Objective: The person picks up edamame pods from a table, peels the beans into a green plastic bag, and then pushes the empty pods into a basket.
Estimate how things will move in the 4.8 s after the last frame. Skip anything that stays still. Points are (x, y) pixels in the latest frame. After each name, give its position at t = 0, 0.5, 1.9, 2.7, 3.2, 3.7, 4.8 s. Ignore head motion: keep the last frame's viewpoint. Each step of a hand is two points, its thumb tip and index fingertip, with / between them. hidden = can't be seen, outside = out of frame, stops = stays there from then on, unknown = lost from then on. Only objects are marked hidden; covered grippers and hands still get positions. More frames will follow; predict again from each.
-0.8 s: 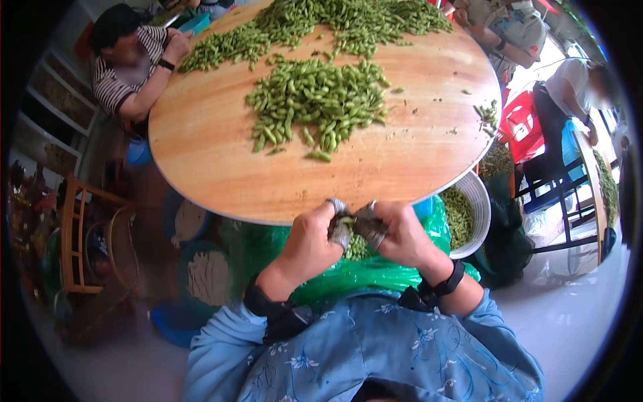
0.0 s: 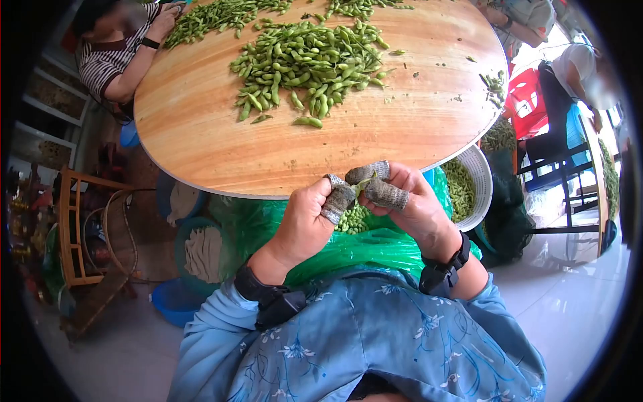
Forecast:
green edamame pod: (361, 185) (360, 188) (356, 192) (362, 201) (364, 202) (356, 197) (356, 196)
left hand: (346, 196)/(348, 194) (343, 189)/(353, 193) (343, 196)/(342, 181) (354, 207)/(346, 186) (348, 202)/(342, 180) (349, 200)/(343, 180) (343, 197)/(337, 182)
right hand: (374, 187)/(357, 179) (370, 192)/(357, 181) (370, 190)/(359, 185) (368, 216)/(363, 199) (364, 214)/(357, 203) (362, 209)/(360, 197) (365, 210)/(365, 197)

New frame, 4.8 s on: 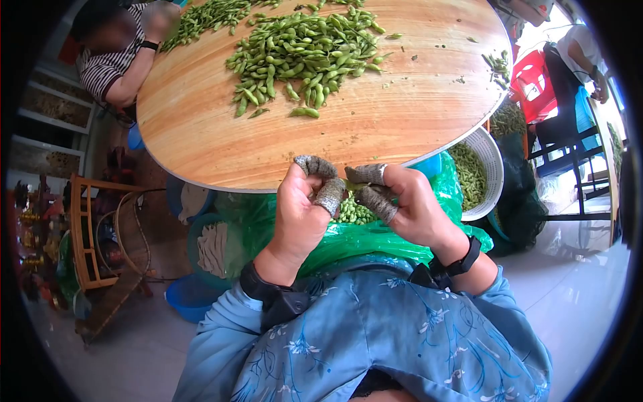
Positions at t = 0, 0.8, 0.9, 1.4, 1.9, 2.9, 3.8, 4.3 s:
green edamame pod: (354, 186) (352, 186) (353, 188) (429, 182) hidden hidden hidden hidden
green edamame pod: (305, 112) (305, 112) (305, 112) (305, 112) (306, 108) (349, 166) (359, 167) (356, 173)
left hand: (340, 187)/(333, 172) (343, 189)/(336, 174) (343, 190)/(336, 175) (337, 199)/(337, 181) (314, 116)/(304, 109) (338, 182)/(345, 168) (335, 192)/(341, 182) (346, 186)/(348, 182)
right hand: (364, 200)/(363, 187) (360, 198)/(353, 181) (362, 201)/(357, 184) (440, 188)/(429, 172) (489, 178)/(492, 176) (365, 166)/(354, 151) (369, 179)/(359, 183) (363, 183)/(359, 185)

